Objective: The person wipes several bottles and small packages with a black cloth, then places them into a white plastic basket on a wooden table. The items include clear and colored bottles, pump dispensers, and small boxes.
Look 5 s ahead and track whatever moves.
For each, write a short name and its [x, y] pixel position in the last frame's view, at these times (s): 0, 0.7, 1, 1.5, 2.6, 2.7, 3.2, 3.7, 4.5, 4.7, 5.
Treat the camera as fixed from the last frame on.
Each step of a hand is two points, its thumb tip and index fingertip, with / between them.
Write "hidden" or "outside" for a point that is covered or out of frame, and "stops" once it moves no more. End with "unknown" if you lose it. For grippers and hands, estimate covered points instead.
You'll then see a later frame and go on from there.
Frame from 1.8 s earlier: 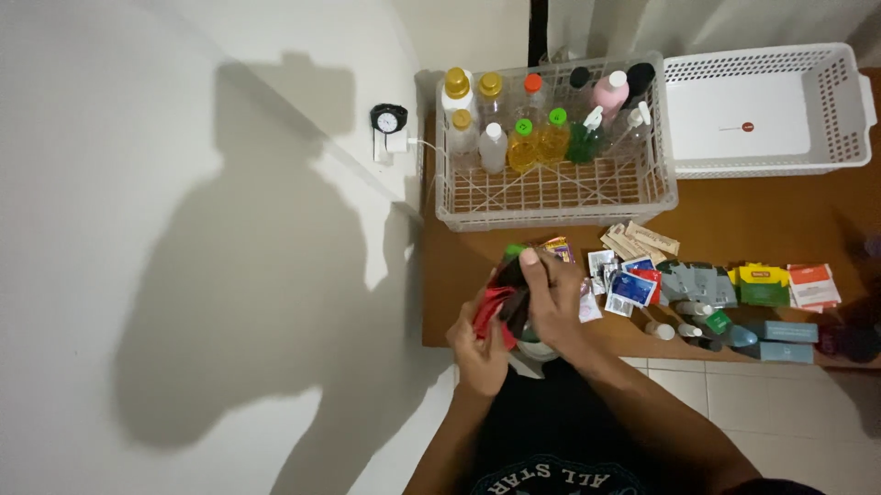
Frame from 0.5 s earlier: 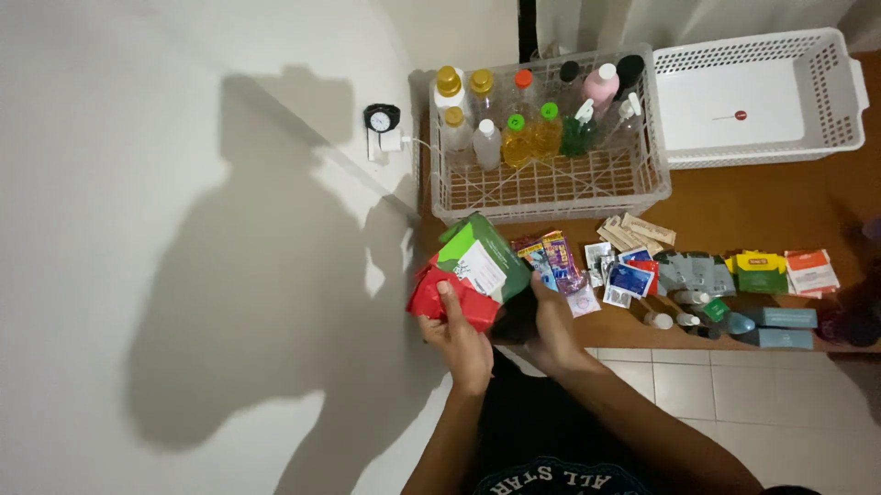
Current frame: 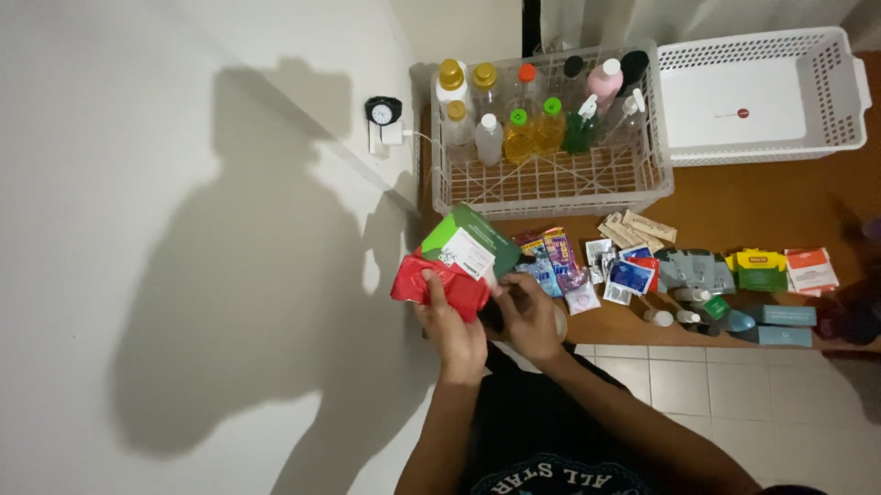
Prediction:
red and green pouch: [454, 265] [452, 261] [467, 261] [454, 270] [521, 319] [519, 304] [462, 265] [468, 268] [509, 195] [501, 142] [486, 141]
black cloth: [496, 311] [495, 306] [521, 275] [531, 297] [550, 265] [555, 245] [516, 285] [541, 302] [535, 312] stops
left hand: [425, 274]/[425, 259] [425, 269]/[426, 255] [436, 269]/[438, 253] [441, 271]/[433, 258] [491, 294]/[504, 294] [483, 285]/[494, 298] [420, 268]/[434, 251] [441, 268]/[451, 263] [458, 197]/[435, 179] [470, 190]/[455, 179] [482, 163]/[462, 148]
right hand: [497, 290]/[502, 279] [492, 304]/[496, 297] [512, 289]/[511, 277] [548, 292]/[551, 282] [525, 291]/[521, 262] [533, 257]/[537, 234] [520, 340]/[494, 305] [526, 343]/[527, 313] [528, 189]/[528, 182] [522, 140]/[523, 135] [504, 137]/[504, 137]

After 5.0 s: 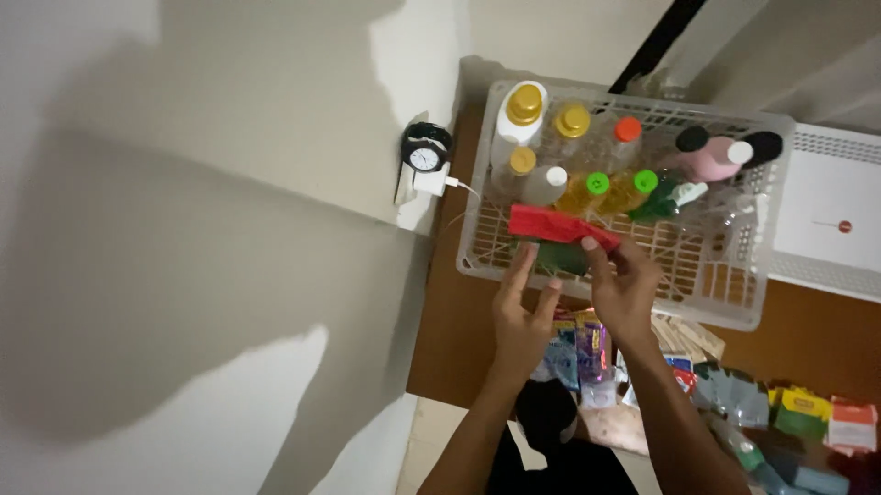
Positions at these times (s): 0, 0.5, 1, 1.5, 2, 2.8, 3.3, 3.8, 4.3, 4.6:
red and green pouch: [562, 237] [531, 225] [527, 226] [530, 228] [533, 227] [551, 247] stops
black cloth: [545, 411] [545, 411] [545, 411] [545, 411] [545, 411] [545, 411] [575, 414] [581, 441] outside outside
round clear tub of white powder: [555, 419] [555, 419] [555, 419] [555, 419] [555, 419] [555, 419] [579, 429] [579, 454] outside outside
left hand: [556, 281]/[532, 245] [536, 249]/[513, 216] [538, 247]/[521, 216] [544, 248]/[528, 220] [548, 256]/[516, 226] [568, 354]/[560, 318] [541, 406]/[521, 376] [566, 437]/[553, 425] outside/[558, 467] [513, 487]/[539, 462]
right hand: [588, 244]/[587, 240] [556, 229]/[552, 224] [557, 232]/[553, 229] [556, 234]/[563, 234] [556, 238]/[568, 229] [652, 367]/[662, 344] [589, 452]/[623, 435] [576, 457]/[618, 430] outside outside

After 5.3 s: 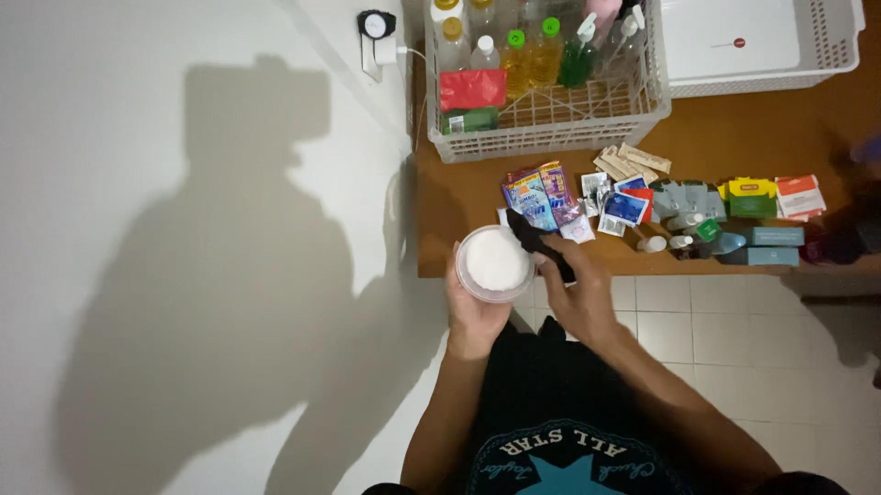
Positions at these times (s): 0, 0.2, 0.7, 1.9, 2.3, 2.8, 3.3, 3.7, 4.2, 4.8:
black cloth: [538, 243] [552, 207] [486, 237] [490, 204] [503, 211] [535, 178] [502, 184] [527, 195] [530, 186] [524, 191]
round clear tub of white powder: [494, 263] [500, 249] [489, 231] [491, 189] [500, 184] [540, 233] [504, 225] [511, 223] [496, 208] [490, 202]
left hand: [454, 247]/[492, 232] [453, 237]/[496, 221] [450, 220]/[487, 211] [445, 189]/[481, 175] [447, 183]/[494, 176] [519, 213]/[533, 204] [475, 213]/[490, 200] [501, 208]/[500, 189] [469, 200]/[478, 185] [451, 199]/[463, 182]
right hand: [539, 258]/[542, 240] [559, 258]/[553, 233] [487, 279]/[472, 249] [487, 258]/[465, 233] [503, 266]/[484, 238] [565, 177]/[549, 165] [528, 185]/[498, 187] [520, 216]/[511, 181] [508, 225]/[512, 180] [508, 233]/[526, 185]

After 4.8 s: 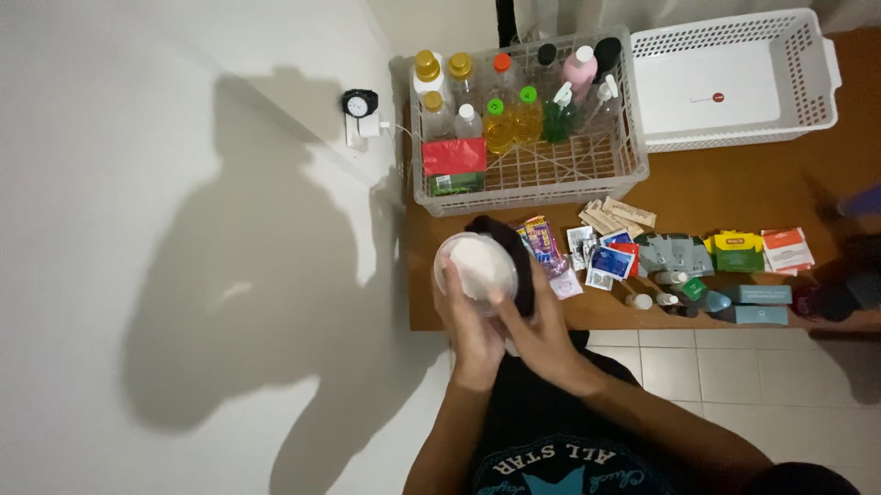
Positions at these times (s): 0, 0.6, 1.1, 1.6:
round clear tub of white powder: [476, 272] [487, 284] [487, 285] [486, 292]
left hand: [442, 265]/[455, 245] [454, 266]/[475, 248] [466, 267]/[460, 244] [470, 271]/[478, 255]
right hand: [496, 296]/[512, 249] [520, 272]/[514, 233] [496, 277]/[498, 245] [502, 291]/[509, 243]

